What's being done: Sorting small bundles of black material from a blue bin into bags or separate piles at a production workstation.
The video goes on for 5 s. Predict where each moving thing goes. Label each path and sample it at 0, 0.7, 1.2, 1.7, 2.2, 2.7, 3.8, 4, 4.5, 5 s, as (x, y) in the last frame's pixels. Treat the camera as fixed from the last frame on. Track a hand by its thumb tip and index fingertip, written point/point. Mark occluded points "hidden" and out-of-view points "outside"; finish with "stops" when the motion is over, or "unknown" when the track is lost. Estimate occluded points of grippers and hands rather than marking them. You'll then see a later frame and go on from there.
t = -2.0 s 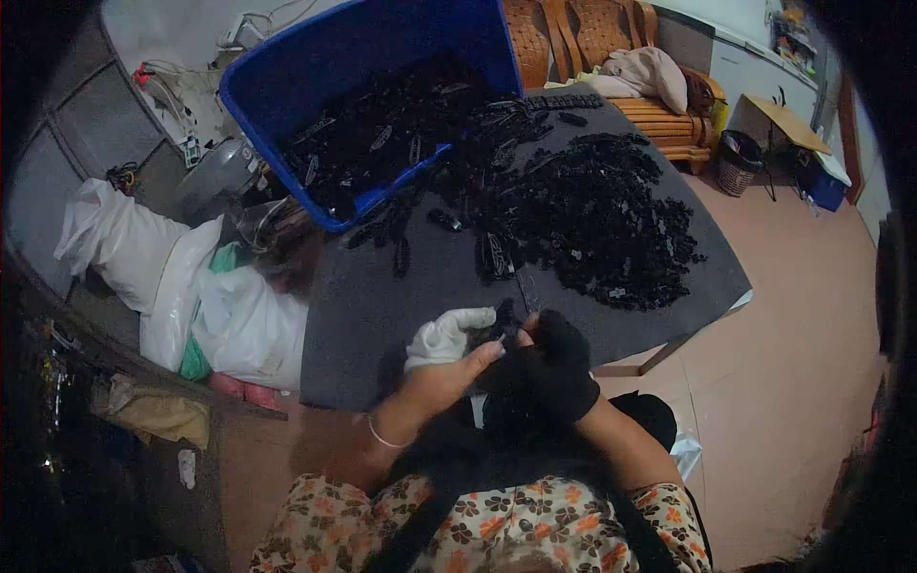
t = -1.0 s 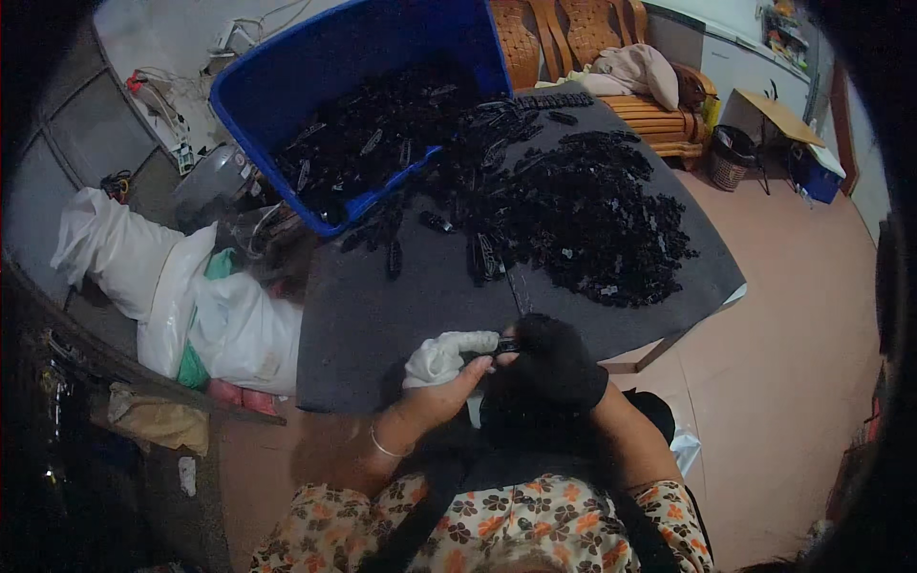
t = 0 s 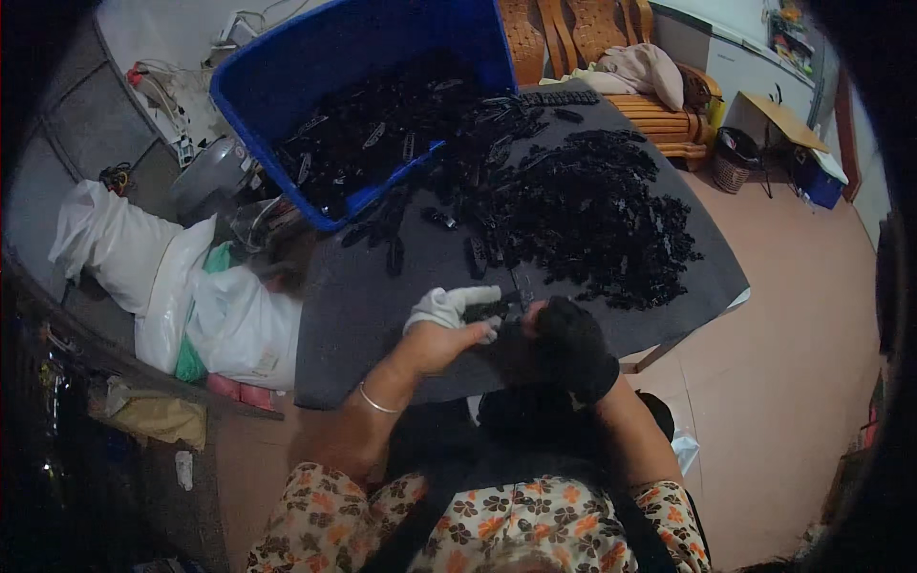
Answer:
black plastic clip: (491, 311) (495, 334) (518, 355) hidden hidden hidden hidden hidden hidden hidden
black plastic clip: (476, 256) (476, 256) (476, 256) (470, 258) (497, 325) (498, 330) (486, 354) (501, 361) hidden hidden
black plastic clip: hidden hidden hidden hidden (490, 246) (490, 246) (490, 246) (490, 246) (490, 246) (493, 289)
left hand: (489, 322)/(495, 293) (495, 343)/(503, 319) (501, 357)/(504, 319) (469, 264)/(471, 243) (491, 333)/(501, 304) (503, 337)/(503, 311) (484, 354)/(488, 337) (496, 366)/(499, 351) (513, 296)/(503, 255) (481, 296)/(485, 269)
right hand: (527, 340)/(527, 321) (526, 355)/(518, 341) (524, 371)/(526, 352) (578, 308)/(580, 293) (522, 334)/(519, 321) (521, 328)/(518, 317) (498, 363)/(505, 345) (508, 364)/(510, 344) (565, 282)/(571, 263) (543, 308)/(542, 294)

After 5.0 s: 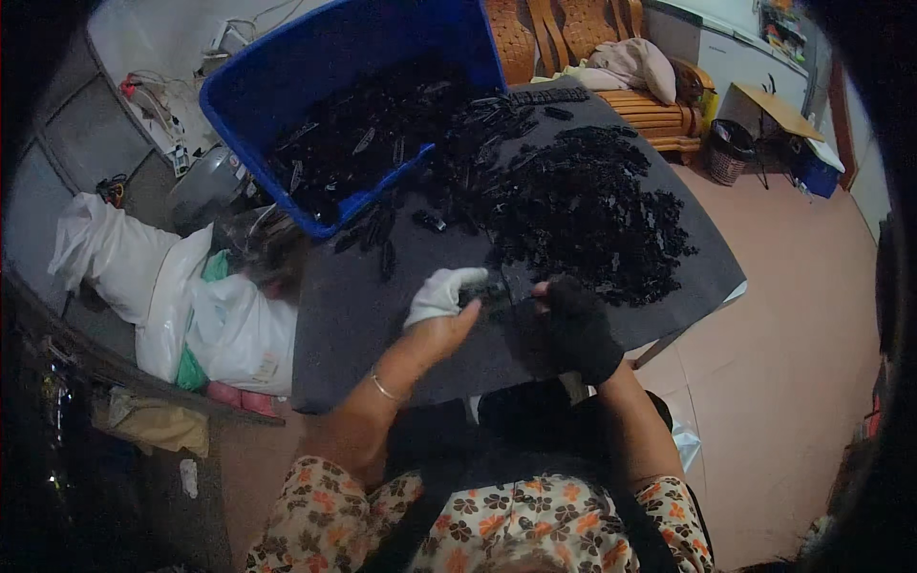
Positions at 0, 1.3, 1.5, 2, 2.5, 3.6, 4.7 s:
black plastic clip: (484, 291) (511, 311) (511, 309) (497, 335) hidden hidden hidden
black plastic clip: hidden hidden hidden hidden hidden (489, 331) (486, 354)
left hand: (474, 298)/(478, 271) (499, 350)/(503, 323) (497, 353)/(504, 325) (486, 349)/(489, 327) (491, 354)/(496, 320) (482, 338)/(491, 310) (482, 358)/(492, 338)
right hand: (536, 309)/(534, 294) (516, 331)/(519, 335) (511, 340)/(518, 339) (515, 332)/(522, 311) (519, 387)/(518, 366) (515, 338)/(519, 330) (510, 374)/(510, 358)

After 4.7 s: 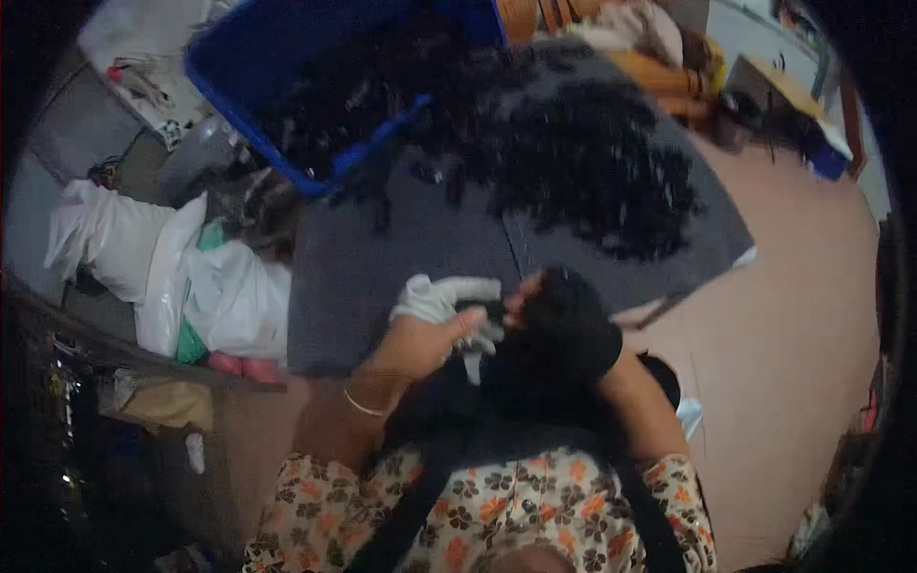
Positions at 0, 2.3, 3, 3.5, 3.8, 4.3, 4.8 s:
bunch of black plastic clips: (453, 139) (453, 139) (456, 133) (460, 192) (427, 223) (440, 217) (454, 209)
left hand: (480, 313)/(490, 293) (356, 293)/(332, 257) (426, 160)/(402, 127) (435, 206)/(430, 172) (413, 217)/(404, 194) (404, 286)/(403, 282) (433, 303)/(432, 267)
right hand: (509, 331)/(510, 314) (501, 271)/(503, 237) (467, 102)/(480, 97) (445, 163)/(445, 146) (439, 171)/(451, 154) (408, 271)/(392, 232) (511, 360)/(516, 343)

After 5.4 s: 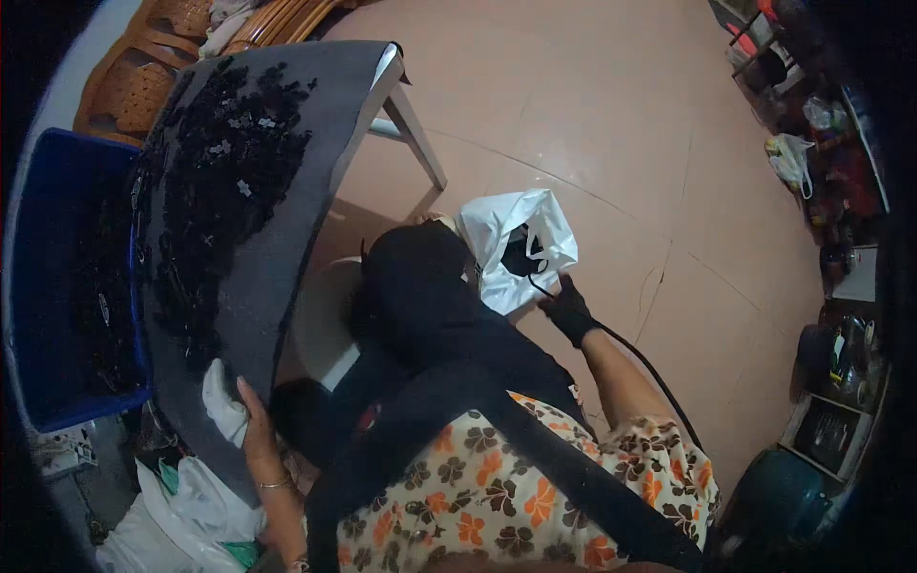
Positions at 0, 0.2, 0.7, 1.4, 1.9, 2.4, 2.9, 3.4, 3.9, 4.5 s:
black cable: (642, 361) (685, 308) (708, 292) (591, 248) (466, 303) stops
white plastic bag: (517, 248) (516, 245) (498, 254) hidden hidden hidden hidden hidden hidden hidden
black plastic clip: hidden hidden hidden hidden hidden (227, 359) (230, 363) (236, 365) (233, 341) (250, 369)
left hand: (233, 381)/(215, 364) (239, 381)/(221, 364) (239, 379)/(220, 362) (248, 382)/(238, 371) (247, 344)/(229, 332) (237, 371)/(215, 359) (234, 377)/(218, 365) (242, 371)/(227, 348) (220, 355)/(230, 340) (248, 373)/(244, 357)
right hand: (534, 293)/(540, 288) (539, 265)/(538, 267) (547, 257)/(535, 277) (480, 267)/(486, 261) (236, 269)/(220, 253) (238, 257)/(230, 259) (245, 254)/(232, 251) (256, 347)/(242, 346) (250, 329)/(235, 324) (282, 351)/(264, 356)

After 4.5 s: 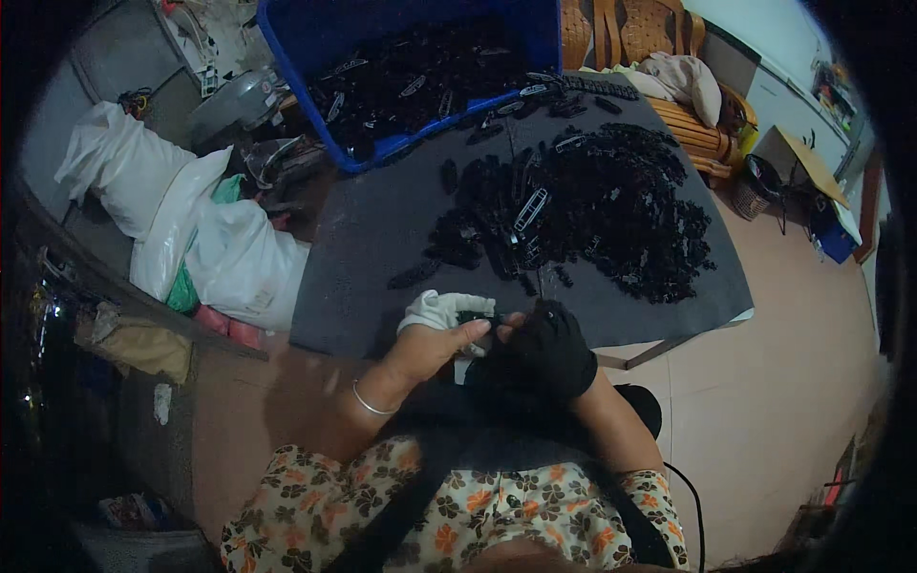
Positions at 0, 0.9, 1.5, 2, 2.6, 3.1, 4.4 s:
black plastic clip: (481, 319) (512, 350) hidden hidden hidden hidden hidden
black plastic clip: hidden hidden (478, 260) (464, 272) (469, 284) (482, 300) hidden
left hand: (485, 323)/(489, 309) (501, 346)/(504, 309) (476, 268)/(483, 254) (456, 284)/(456, 261) (463, 292)/(471, 267) (484, 310)/(490, 289) (427, 258)/(428, 242)
right hand: (513, 346)/(505, 332) (521, 362)/(522, 340) (517, 301)/(524, 284) (516, 281)/(524, 273) (525, 296)/(528, 283) (510, 324)/(505, 311) (557, 288)/(555, 276)

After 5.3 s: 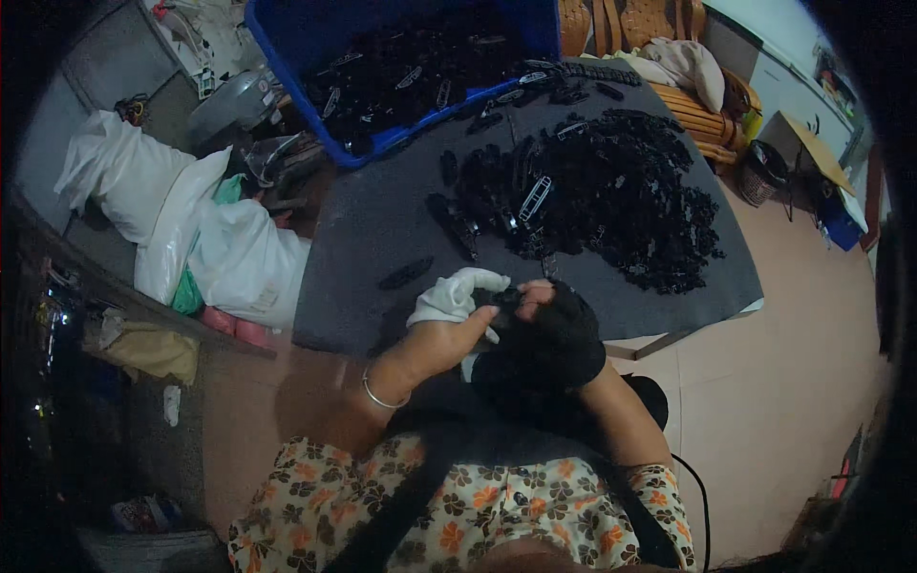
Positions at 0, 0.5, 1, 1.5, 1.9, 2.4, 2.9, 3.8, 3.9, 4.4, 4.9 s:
black plastic clip: (497, 298) (497, 299) (514, 281) (516, 320) hidden hidden hidden hidden hidden hidden hidden
black plastic clip: (457, 233) (457, 233) (457, 233) (457, 233) (466, 249) (477, 267) (496, 296) (535, 333) (542, 330) (542, 330) hidden
black plastic clip: hidden hidden hidden hidden hidden hidden hidden hidden hidden (455, 233) (504, 288)
left hand: (496, 312)/(502, 286) (503, 310)/(501, 283) (505, 324)/(517, 298) (510, 331)/(515, 308) (491, 260)/(479, 236) (469, 276)/(478, 260) (496, 308)/(504, 282) (480, 252)/(461, 208) (484, 238)/(465, 205) (441, 241)/(447, 215) (489, 296)/(493, 269)
right hand: (514, 319)/(525, 316) (521, 328)/(524, 321) (520, 304)/(519, 292) (522, 334)/(528, 306) (554, 267)/(557, 245) (551, 281)/(551, 264) (528, 318)/(528, 304) (555, 334)/(548, 312) (559, 306)/(558, 285) (552, 293)/(550, 277) (534, 311)/(535, 305)

